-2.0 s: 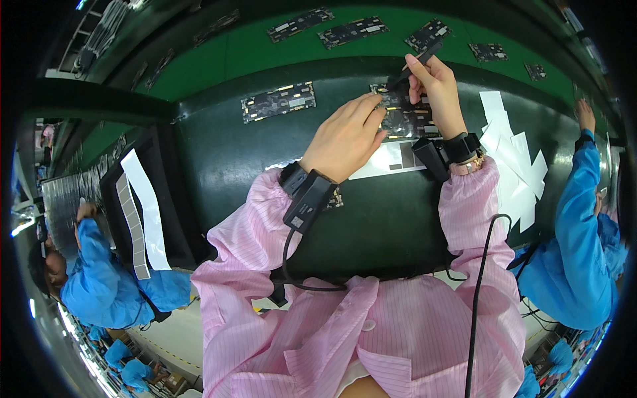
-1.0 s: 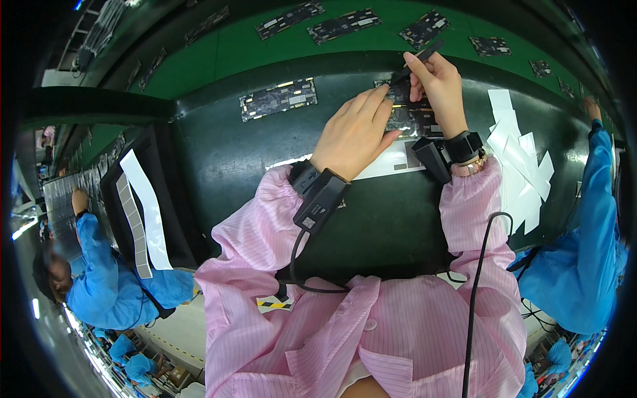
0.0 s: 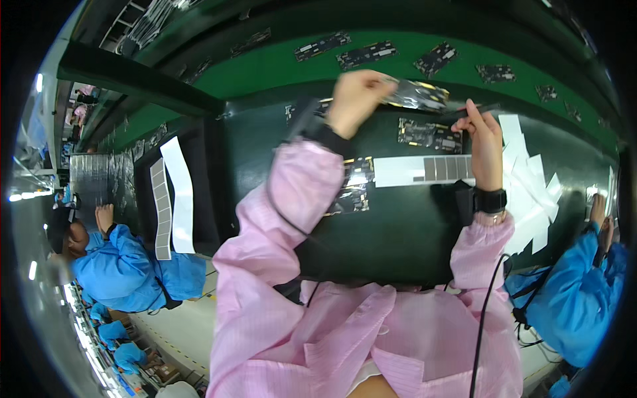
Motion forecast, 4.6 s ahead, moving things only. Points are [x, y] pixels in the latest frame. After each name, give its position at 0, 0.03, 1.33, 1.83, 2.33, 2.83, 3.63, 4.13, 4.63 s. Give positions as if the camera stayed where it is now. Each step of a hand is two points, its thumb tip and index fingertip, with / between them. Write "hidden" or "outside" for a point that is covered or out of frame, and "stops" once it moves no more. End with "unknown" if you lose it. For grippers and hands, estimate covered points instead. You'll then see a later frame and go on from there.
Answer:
black tweezers: [472, 110] [473, 110] [470, 137] [468, 135] [531, 169] [558, 365] [506, 169] [440, 118] [427, 132]
black circuit board: [415, 96] [401, 82] [237, 44] [237, 44] [237, 44] hidden hidden hidden hidden
black circuit board: [430, 135] [430, 135] [311, 10] [306, 5] stops
black circuit board: [322, 46] [322, 46] [322, 46] [301, 44] [446, 142] [449, 156] stops
black circuit board: [366, 54] [366, 54] [366, 54] [366, 54] [366, 54] [342, 51] [430, 111] [420, 137] [420, 137]
black circuit board: [435, 59] [435, 59] [435, 59] [435, 59] [435, 59] [435, 59] [435, 59] [402, 50] [426, 93]
left hand: [393, 87]/[391, 85] [370, 76]/[369, 74] [302, 22]/[303, 27] [290, 62]/[277, 39] [415, 144]/[419, 106] [335, 64]/[330, 43] [418, 111]/[419, 85] [385, 64]/[383, 39] [405, 106]/[412, 74]
right hand: [470, 103]/[462, 111] [471, 104]/[463, 111] [477, 131]/[467, 136] [474, 127]/[466, 138] [527, 164]/[521, 154] unknown

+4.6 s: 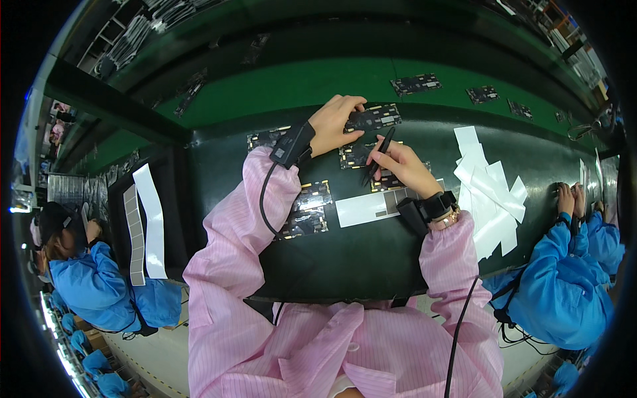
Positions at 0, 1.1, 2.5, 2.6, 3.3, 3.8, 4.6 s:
black tweezers: [379, 154] [414, 209] [409, 213] [409, 212] [412, 208] [417, 171] [410, 171]
left hand: [358, 132]/[364, 100] [373, 246]/[379, 216] [368, 248]/[377, 224] [368, 247]/[377, 224] [367, 245]/[379, 223] [378, 230]/[385, 205] [375, 229]/[381, 201]
right hand: [372, 154]/[370, 162] [407, 209]/[407, 207] [400, 212]/[401, 209] [400, 212]/[401, 209] [401, 208]/[401, 208] [413, 167]/[409, 172] [402, 169]/[402, 172]

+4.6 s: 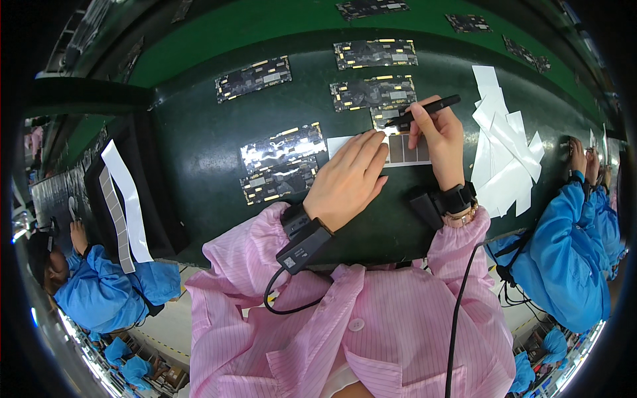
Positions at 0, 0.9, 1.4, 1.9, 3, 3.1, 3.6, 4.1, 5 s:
black tweezers: [422, 111] [437, 124] [417, 153] [433, 114] [423, 98] [433, 114] [422, 154] [432, 152] [390, 78]
left hand: [380, 179]/[386, 146] [382, 181]/[384, 146] [375, 206]/[381, 179] [380, 200]/[386, 171] [387, 165]/[388, 130] [386, 170]/[389, 136] [374, 202]/[381, 178] [374, 203]/[380, 179] [354, 150]/[353, 124]
right hand: [412, 108]/[411, 111] [429, 119]/[426, 119] [403, 152]/[405, 149] [425, 109]/[421, 114] [423, 89]/[420, 95] [423, 110]/[421, 113] [409, 155]/[409, 153] [420, 150]/[418, 151] [378, 74]/[377, 81]

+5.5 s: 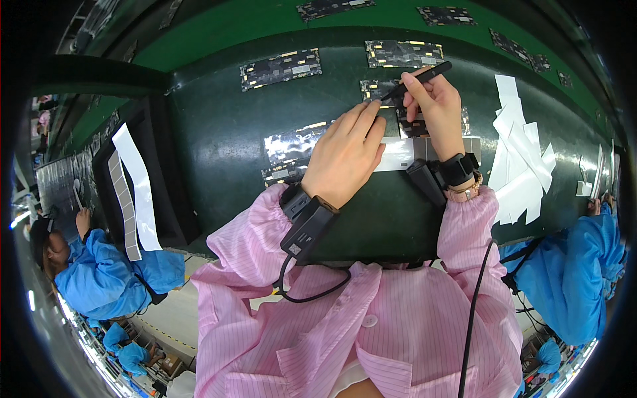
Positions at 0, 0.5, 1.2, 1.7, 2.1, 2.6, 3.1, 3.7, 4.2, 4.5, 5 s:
black tweezers: [415, 82] [444, 150] [437, 155] [427, 60] [406, 59] [403, 61] [476, 87] [481, 92] [500, 100] [487, 97] [489, 96]
black circuit board: [420, 121] [420, 121] [420, 121] [420, 121] [420, 121] [420, 121] [420, 121] [447, 124] [421, 26] outside outside
black circuit board: [397, 95] [397, 95] [397, 95] [397, 95] [397, 95] [395, 94] [384, 63] hidden hidden hidden hidden
black circuit board: [335, 7] [335, 7] [335, 7] [335, 7] [335, 7] [335, 7] [335, 7] [335, 7] [335, 7] [284, 10] [389, 67]
left hand: [379, 146]/[381, 119] [386, 196]/[394, 174] [384, 193]/[394, 172] [381, 170]/[387, 146] [378, 134]/[379, 107] [381, 130]/[379, 100] [365, 82]/[366, 43] [420, 148]/[422, 104] [399, 52]/[398, 19] [283, 20]/outside [369, 81]/[373, 44]
right hand: [404, 77]/[403, 82] [430, 150]/[430, 149] [423, 156]/[423, 154] [412, 56]/[409, 65] [393, 53]/[393, 62] [395, 52]/[396, 60] [476, 78]/[465, 84] [486, 84]/[473, 88] [509, 94]/[494, 92] [495, 89]/[480, 91] [499, 90]/[484, 90]

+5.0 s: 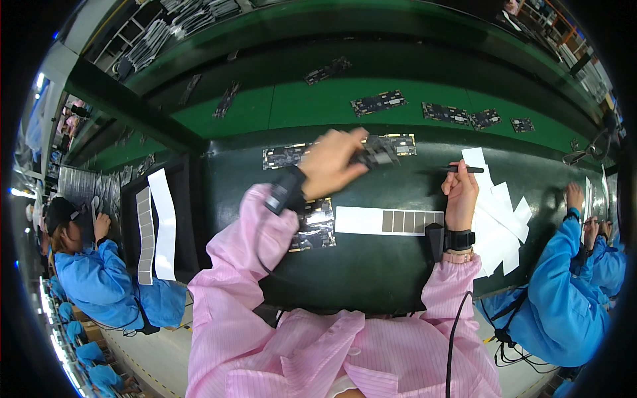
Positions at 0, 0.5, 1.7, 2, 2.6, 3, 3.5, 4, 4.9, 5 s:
black tweezers: [458, 169] [459, 168] [439, 209] [425, 215] [409, 214] [410, 211] [426, 192] [420, 194] [411, 207] [407, 207]
black circuit board: [370, 156] [402, 196] stops
black circuit board: [378, 102] [381, 100] [387, 139] stops
left hand: [359, 167]/[362, 137] [370, 109]/[367, 85] [370, 257]/[375, 229] [365, 261]/[372, 227] [376, 261]/[381, 233] [377, 258]/[382, 232] [381, 249]/[386, 223] [379, 250]/[383, 220] [378, 259]/[379, 231] [377, 261]/[379, 235]
right hand: [465, 162]/[454, 164] [464, 160]/[452, 163] [436, 202]/[431, 207] [414, 215]/[414, 214] [399, 214]/[400, 212] [400, 211]/[400, 211] [417, 189]/[416, 192] [409, 193]/[408, 194] [399, 207]/[400, 206] [396, 209]/[397, 207]

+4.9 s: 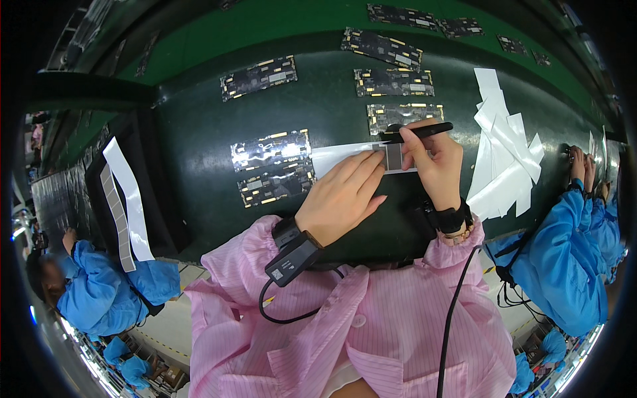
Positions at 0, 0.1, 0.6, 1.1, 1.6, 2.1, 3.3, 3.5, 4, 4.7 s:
black tweezers: [418, 132] [414, 133] [413, 131] [417, 90] [416, 90] [425, 119] [423, 128] [429, 119] [408, 66] [406, 67]
left hand: [380, 198]/[380, 164] [378, 200]/[379, 168] [379, 199]/[379, 167] [383, 171]/[386, 136] [384, 171]/[384, 134] [383, 177]/[383, 141] [378, 197]/[382, 166] [379, 196]/[382, 166] [367, 134]/[366, 106] [370, 133]/[370, 105]
right hand: [403, 133]/[404, 131] [400, 135]/[400, 133] [400, 131]/[400, 132] [408, 85]/[405, 90] [405, 86]/[403, 91] [411, 119]/[411, 119] [410, 126]/[409, 129] [416, 117]/[415, 120] [398, 61]/[397, 69] [395, 62]/[395, 70]

